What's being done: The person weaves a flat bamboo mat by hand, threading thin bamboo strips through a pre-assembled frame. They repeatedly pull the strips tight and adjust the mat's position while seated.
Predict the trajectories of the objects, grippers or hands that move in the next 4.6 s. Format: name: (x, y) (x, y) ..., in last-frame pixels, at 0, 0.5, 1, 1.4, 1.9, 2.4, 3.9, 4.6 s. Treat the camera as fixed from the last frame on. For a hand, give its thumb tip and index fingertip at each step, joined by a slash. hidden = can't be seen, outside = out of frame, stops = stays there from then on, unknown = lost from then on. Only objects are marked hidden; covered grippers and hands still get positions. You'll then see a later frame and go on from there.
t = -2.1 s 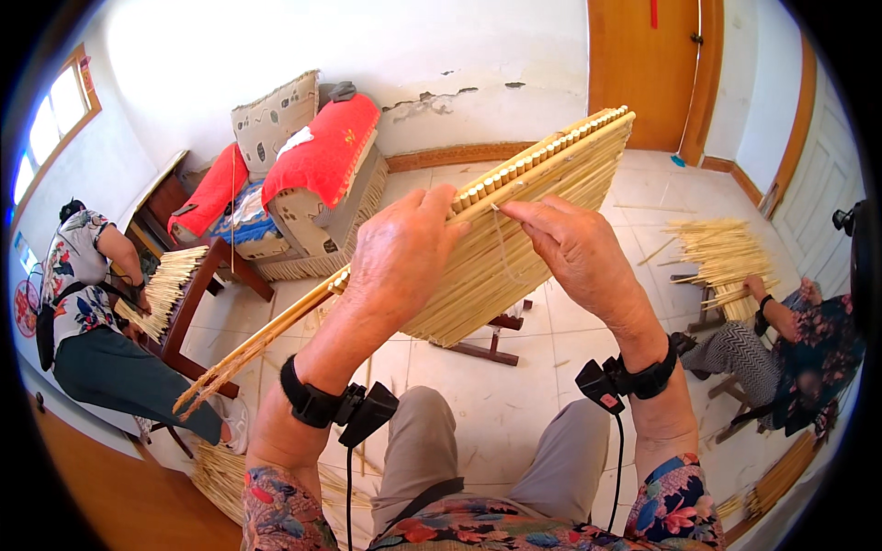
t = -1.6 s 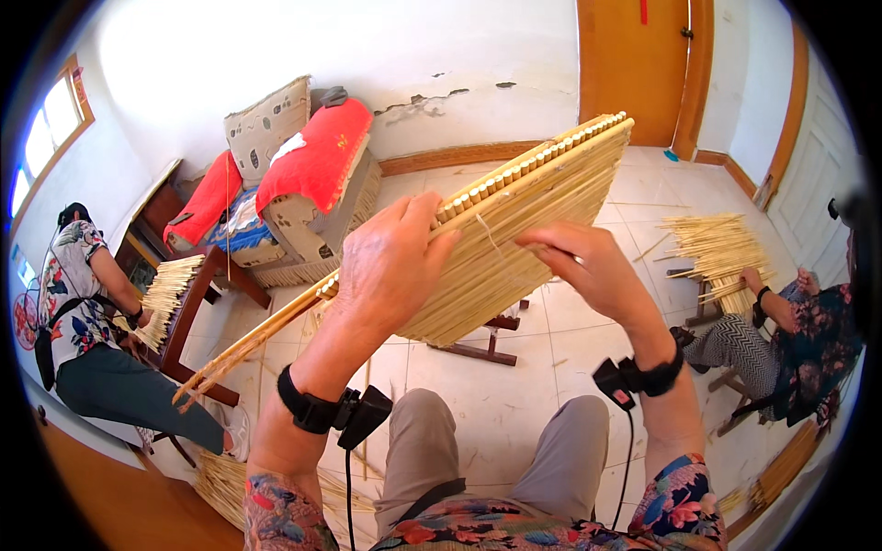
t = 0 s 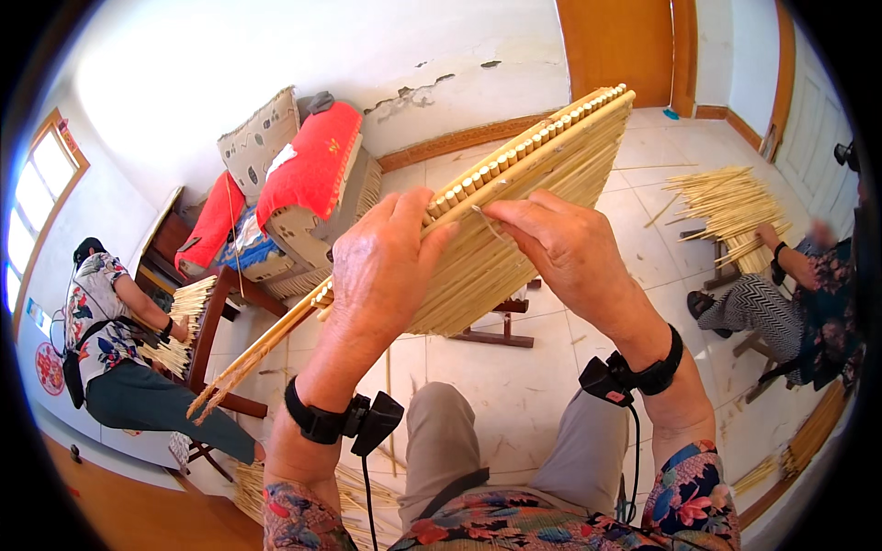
woven straw mat: (475, 234) (471, 246) (480, 293) (504, 343) (498, 320) (490, 290) (499, 306) (459, 273)
needle with white thread: (480, 211) (483, 234) (503, 310) (525, 367) (532, 351) (505, 301) (520, 324) (485, 240)
left hand: (446, 230)/(424, 201) (443, 255)/(425, 219) (446, 321)/(431, 281) (470, 375)/(459, 334) (462, 351)/(454, 309) (453, 311)/(440, 268) (463, 334)/(452, 294) (382, 300)/(364, 272)
right hand: (509, 229)/(494, 210) (509, 250)/(497, 233) (529, 328)/(519, 310) (539, 384)/(529, 364) (556, 376)/(552, 358) (528, 331)/(523, 311) (549, 352)/(539, 333) (504, 284)/(500, 266)

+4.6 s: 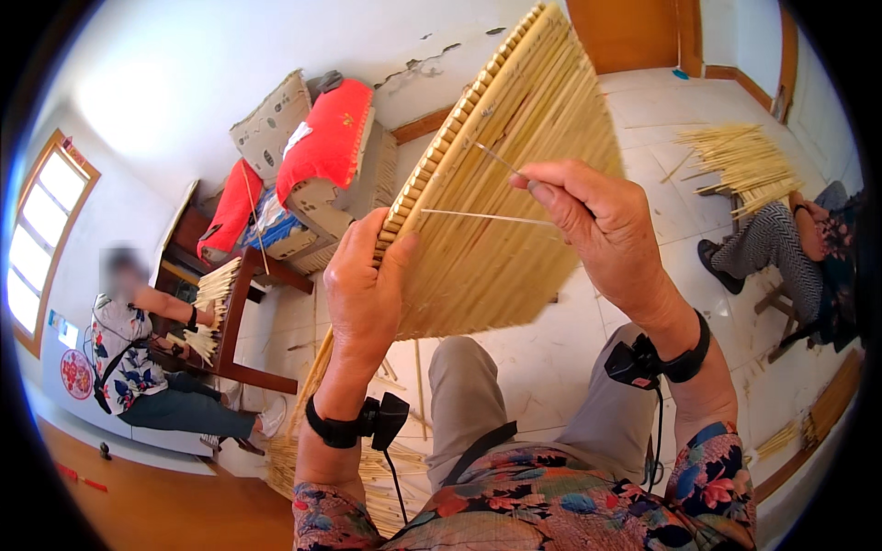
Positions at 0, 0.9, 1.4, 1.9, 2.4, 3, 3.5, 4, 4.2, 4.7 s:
woven straw mat: (482, 207) (486, 274) (482, 299) (508, 315) (521, 328) (545, 336) stops
needle with white thread: (504, 164) (428, 274) (468, 286) (482, 296) (507, 306) (532, 316) stops
left hand: (410, 237)/(391, 213) (401, 290)/(401, 274) (421, 304)/(417, 286) (459, 309)/(457, 296) (490, 321)/(483, 300) (510, 326)/(507, 312) stops
right hand: (526, 204)/(520, 187) (470, 288)/(443, 268) (504, 283)/(480, 265) (506, 304)/(491, 294) (517, 308)/(515, 306) (545, 322)/(538, 317) (547, 324)/(542, 322) (550, 328)/(545, 325) stops

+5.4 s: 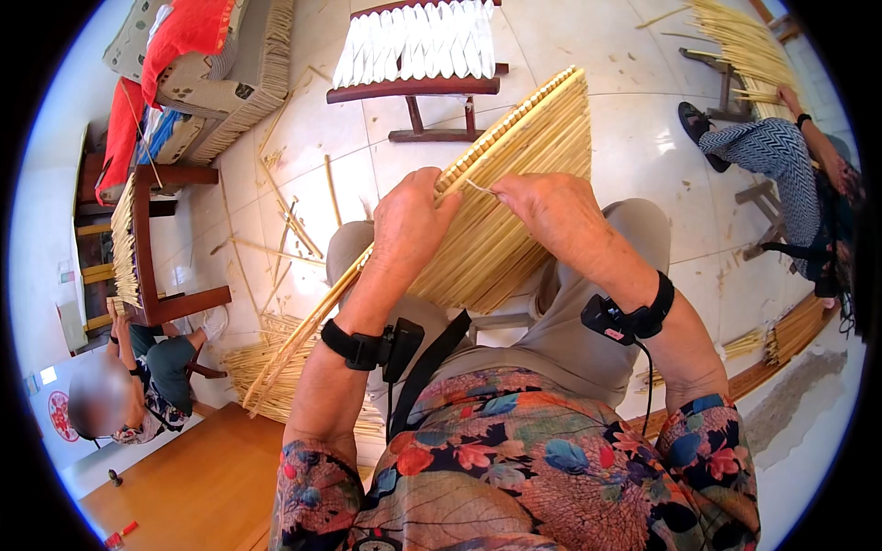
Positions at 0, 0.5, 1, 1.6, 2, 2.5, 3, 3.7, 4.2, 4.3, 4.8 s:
woven straw mat: (493, 209) (494, 208) (495, 207) (498, 208) (500, 205) (503, 206) (517, 239) (531, 264) (534, 268) (535, 270) (539, 275)
needle with white thread: (482, 189) (482, 188) (485, 186) (490, 189) (494, 193) (496, 196) (535, 253) (543, 289) (545, 296) stops
left hand: (455, 195)/(435, 181) (458, 194)/(438, 183) (458, 194)/(439, 177) (462, 198)/(442, 178) (465, 199)/(445, 180) (468, 207)/(449, 181) (483, 271)/(476, 235) (492, 315)/(488, 270) (493, 321)/(491, 275) (492, 322)/(492, 276) (494, 328)/(496, 278)
right hand: (507, 198)/(507, 195) (511, 198)/(504, 194) (510, 194)/(502, 188) (520, 198)/(509, 191) (521, 205)/(509, 198) (527, 212)/(513, 199) (560, 265)/(545, 248) (569, 302)/(554, 285) (561, 307)/(551, 289) stops

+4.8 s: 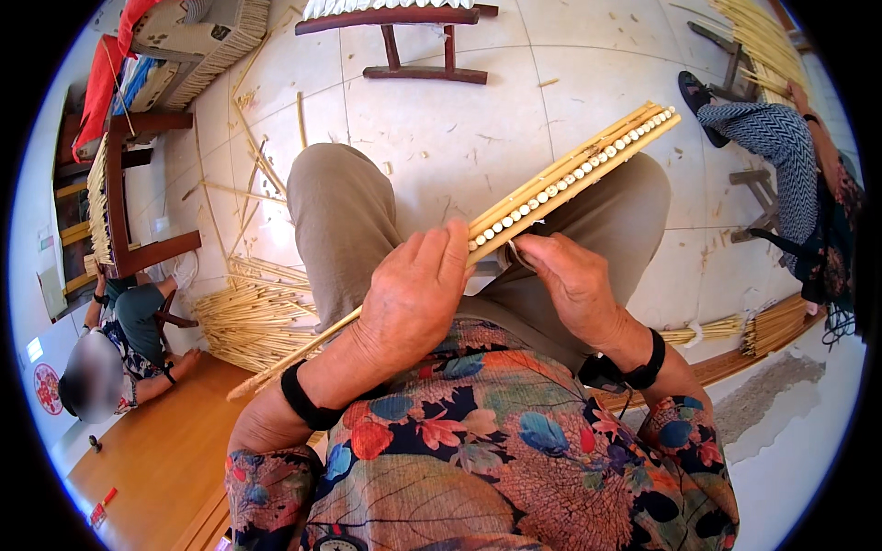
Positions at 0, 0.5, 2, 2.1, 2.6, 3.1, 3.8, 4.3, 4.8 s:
woven straw mat: (510, 220) (520, 215) (537, 213) (534, 211) (539, 216) (538, 207) (532, 209) (532, 207) (523, 203)
left hand: (456, 276)/(460, 220) (468, 275)/(463, 221) (479, 251)/(478, 244) (478, 250)/(476, 243) (479, 252)/(477, 248) (474, 246)/(475, 241) (473, 246)/(474, 244) (470, 239)/(473, 239) (467, 233)/(471, 233)
right hand: (528, 260)/(519, 238) (525, 257)/(520, 239) (542, 257)/(535, 244) (540, 253)/(533, 240) (545, 259)/(539, 243) (541, 255)/(539, 238) (545, 260)/(536, 242) (541, 253)/(532, 235) (537, 252)/(527, 235)

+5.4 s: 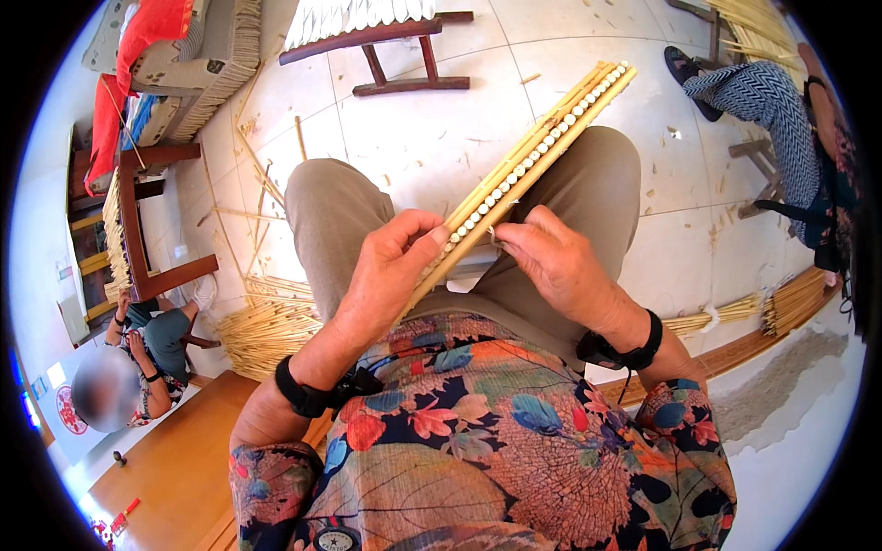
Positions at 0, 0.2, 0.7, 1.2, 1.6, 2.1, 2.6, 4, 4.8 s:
woven straw mat: (496, 201) (496, 202) (471, 194) (465, 176) (465, 173) (469, 176) (494, 192) (499, 189) (464, 163)
needle with white thread: (492, 233) (492, 232) (465, 210) (446, 191) (452, 189) (466, 194) (497, 224) (506, 223) (653, 129)
left hand: (442, 230)/(448, 233) (442, 232)/(449, 234) (411, 209)/(423, 211) (384, 189)/(401, 190) (393, 189)/(408, 190) (414, 199)/(426, 204) (448, 221)/(455, 223) (450, 223)/(458, 226) (406, 209)/(396, 153)
right hand: (507, 249)/(496, 232) (507, 249)/(499, 232) (481, 221)/(468, 207) (464, 195)/(450, 189) (471, 195)/(456, 186) (480, 205)/(471, 192) (512, 237)/(503, 219) (518, 231)/(510, 218) (672, 123)/(643, 105)

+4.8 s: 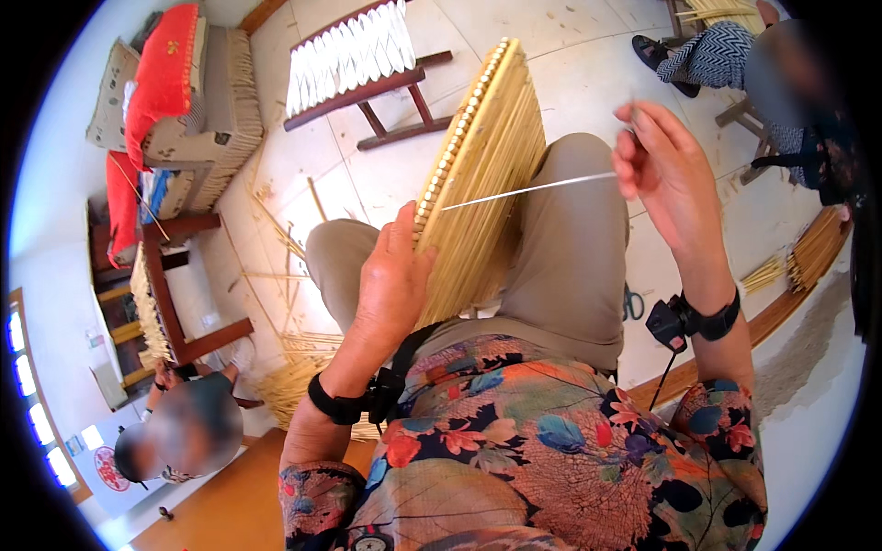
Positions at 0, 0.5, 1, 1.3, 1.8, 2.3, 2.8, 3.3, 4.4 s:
woven straw mat: (471, 200) (402, 177) (379, 186) (392, 179) (384, 189) (386, 198) (391, 201) (400, 207) (494, 233)
needle with white thread: (627, 131) outside (385, 129) (304, 230) (315, 235) (326, 239) (337, 239) (379, 245) (510, 263)
left hand: (427, 251)/(410, 202) (307, 244)/(286, 195) (304, 265)/(275, 214) (313, 273)/(275, 217) (322, 282)/(290, 229) (333, 285)/(302, 231) (341, 285)/(309, 233) (371, 288)/(337, 235) (469, 290)/(456, 248)
right hand: (642, 120)/(614, 111) outside (388, 103)/(366, 103) (350, 237)/(330, 225) (365, 240)/(331, 226) (382, 240)/(340, 229) (389, 244)/(348, 230) (413, 249)/(386, 236) (525, 269)/(515, 257)

